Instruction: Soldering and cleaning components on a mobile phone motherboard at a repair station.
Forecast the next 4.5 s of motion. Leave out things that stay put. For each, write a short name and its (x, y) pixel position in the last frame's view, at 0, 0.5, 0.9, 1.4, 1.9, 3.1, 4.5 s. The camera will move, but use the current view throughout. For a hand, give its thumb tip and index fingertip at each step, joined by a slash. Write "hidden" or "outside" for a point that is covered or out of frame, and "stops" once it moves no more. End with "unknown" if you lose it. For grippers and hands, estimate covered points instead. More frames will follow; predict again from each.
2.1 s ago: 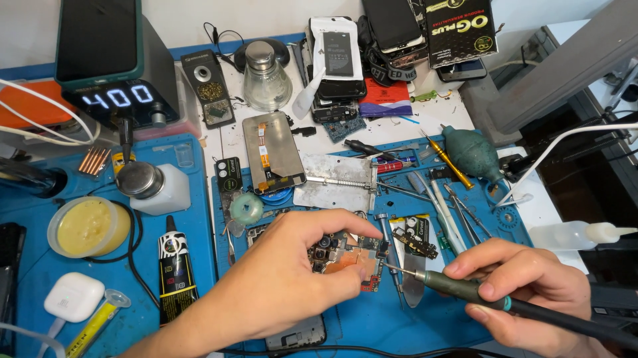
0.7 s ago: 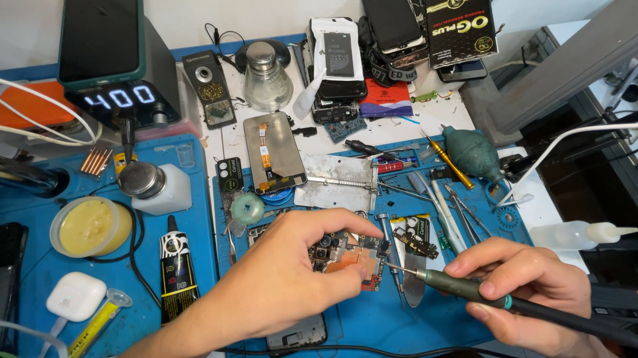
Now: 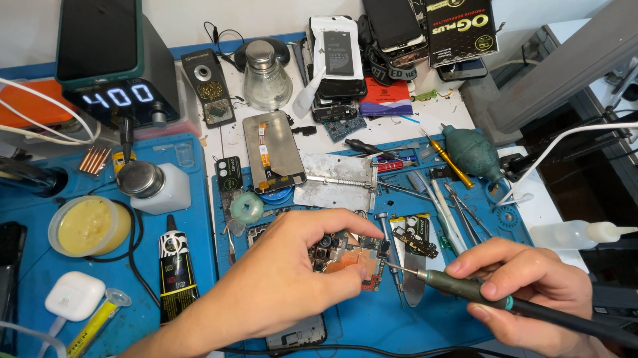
left hand: (371, 261)/(386, 243) (372, 261)/(387, 243) (372, 261)/(386, 243) (374, 267)/(390, 248) (380, 264)/(390, 241) (386, 264)/(386, 234) (386, 266)/(386, 234)
right hand: (475, 307)/(486, 292) (473, 308)/(485, 295) (471, 311)/(483, 298) (475, 311)/(489, 298) (482, 311)/(498, 295) stops

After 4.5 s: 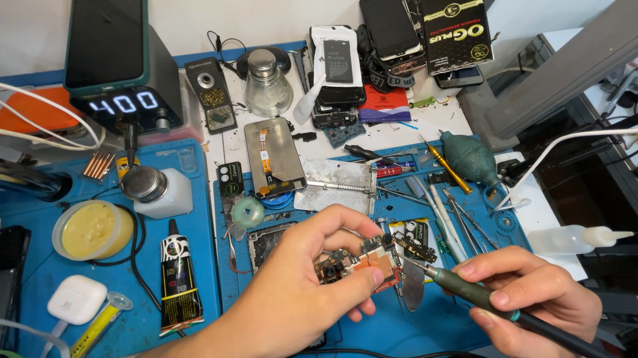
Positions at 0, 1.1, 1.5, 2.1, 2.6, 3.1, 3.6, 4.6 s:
phone motherboard with copper shield: (358, 267) (359, 268) (359, 268) (359, 268) (354, 259) (311, 247) (331, 260) (338, 253)
soldering iron with dark green grip: (506, 310) (508, 310) (508, 310) (525, 320) (525, 304) (492, 281) (443, 286) (439, 293)
silver and black phone midframe: (266, 249) (266, 249) (266, 249) (266, 249) (266, 249) (266, 249) (266, 249) (290, 282)
left hand: (383, 268)/(383, 237) (381, 268)/(382, 238) (382, 267)/(384, 237) (380, 268)/(383, 236) (381, 260)/(380, 230) (321, 247)/(331, 228) (340, 265)/(340, 248) (263, 216)/(245, 193)
right hand: (477, 309)/(497, 297) (478, 309)/(498, 297) (479, 309)/(499, 297) (495, 324)/(518, 307) (502, 310)/(525, 292) (461, 273)/(483, 259) (416, 278)/(410, 261) (404, 281)/(406, 271)

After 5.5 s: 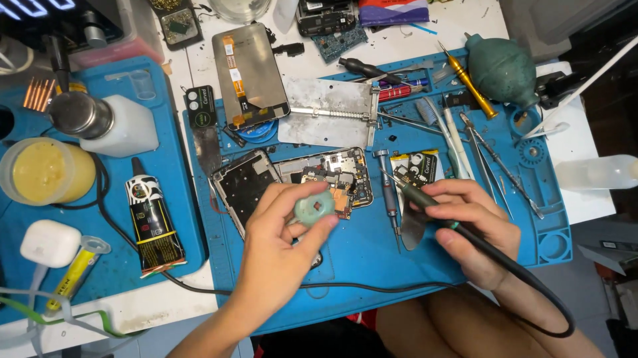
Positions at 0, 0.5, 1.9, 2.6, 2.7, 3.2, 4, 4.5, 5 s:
soldering iron with dark green grip: (461, 231) (449, 245) (435, 244) (436, 242) (436, 242) (436, 242) (436, 243) stops
small pale green solder wick spool: (315, 207) (333, 218) (323, 215) (325, 215) (326, 215) (325, 215) (327, 216) (331, 215) (326, 212)
left hand: (332, 220)/(327, 188) (352, 224)/(345, 209) (348, 218)/(340, 206) (348, 219)/(339, 205) (348, 218)/(339, 206) (348, 218)/(340, 206) (348, 216)/(342, 207) (349, 216)/(345, 206) (346, 215)/(350, 201)
right hand: (441, 231)/(430, 211) (419, 241)/(421, 231) (406, 240)/(405, 231) (407, 239)/(406, 230) (407, 238)/(408, 230) (407, 238)/(407, 230) (405, 241)/(408, 230) stops

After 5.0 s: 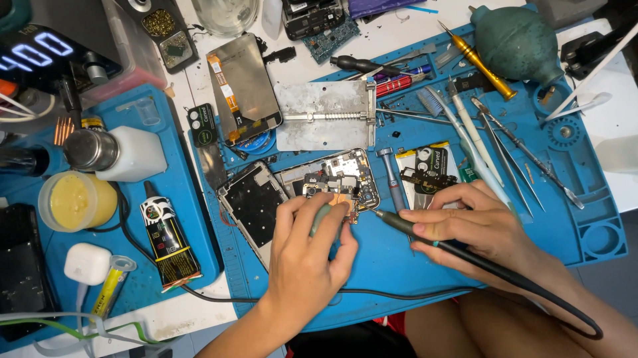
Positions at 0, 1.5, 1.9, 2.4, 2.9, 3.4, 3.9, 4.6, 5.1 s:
soldering iron with dark green grip: (448, 249) (447, 250) (446, 250) (446, 250) (446, 249) (447, 249) (460, 245) (447, 255) (444, 255)
left hand: (344, 221)/(346, 206) (348, 212)/(343, 204) (347, 220)/(340, 215) (348, 219)/(338, 217) (346, 216)/(341, 204) stops
right hand: (416, 247)/(412, 233) (411, 246)/(410, 228) (411, 245)/(409, 229) (413, 248)/(410, 231) (417, 249)/(404, 222) (415, 247)/(405, 216) (431, 247)/(431, 232) (431, 256)/(426, 251) (424, 257)/(417, 251)

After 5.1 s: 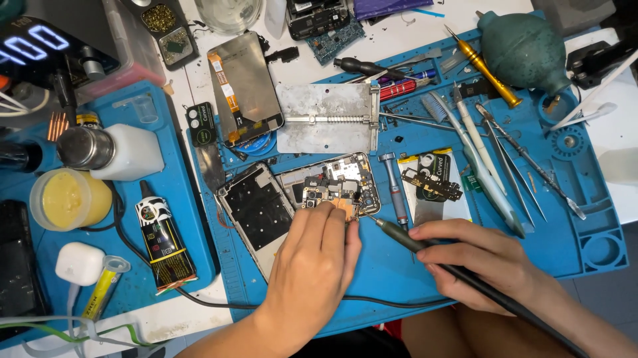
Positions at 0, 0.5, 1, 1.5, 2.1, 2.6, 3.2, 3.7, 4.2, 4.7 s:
left hand: (359, 227)/(345, 212) (357, 228)/(345, 213) (356, 228)/(343, 215) (354, 229)/(344, 218) (353, 230)/(343, 218) (354, 230)/(344, 217) (354, 230)/(344, 219) (351, 230)/(344, 222) (352, 231)/(345, 221) (351, 233)/(342, 228)

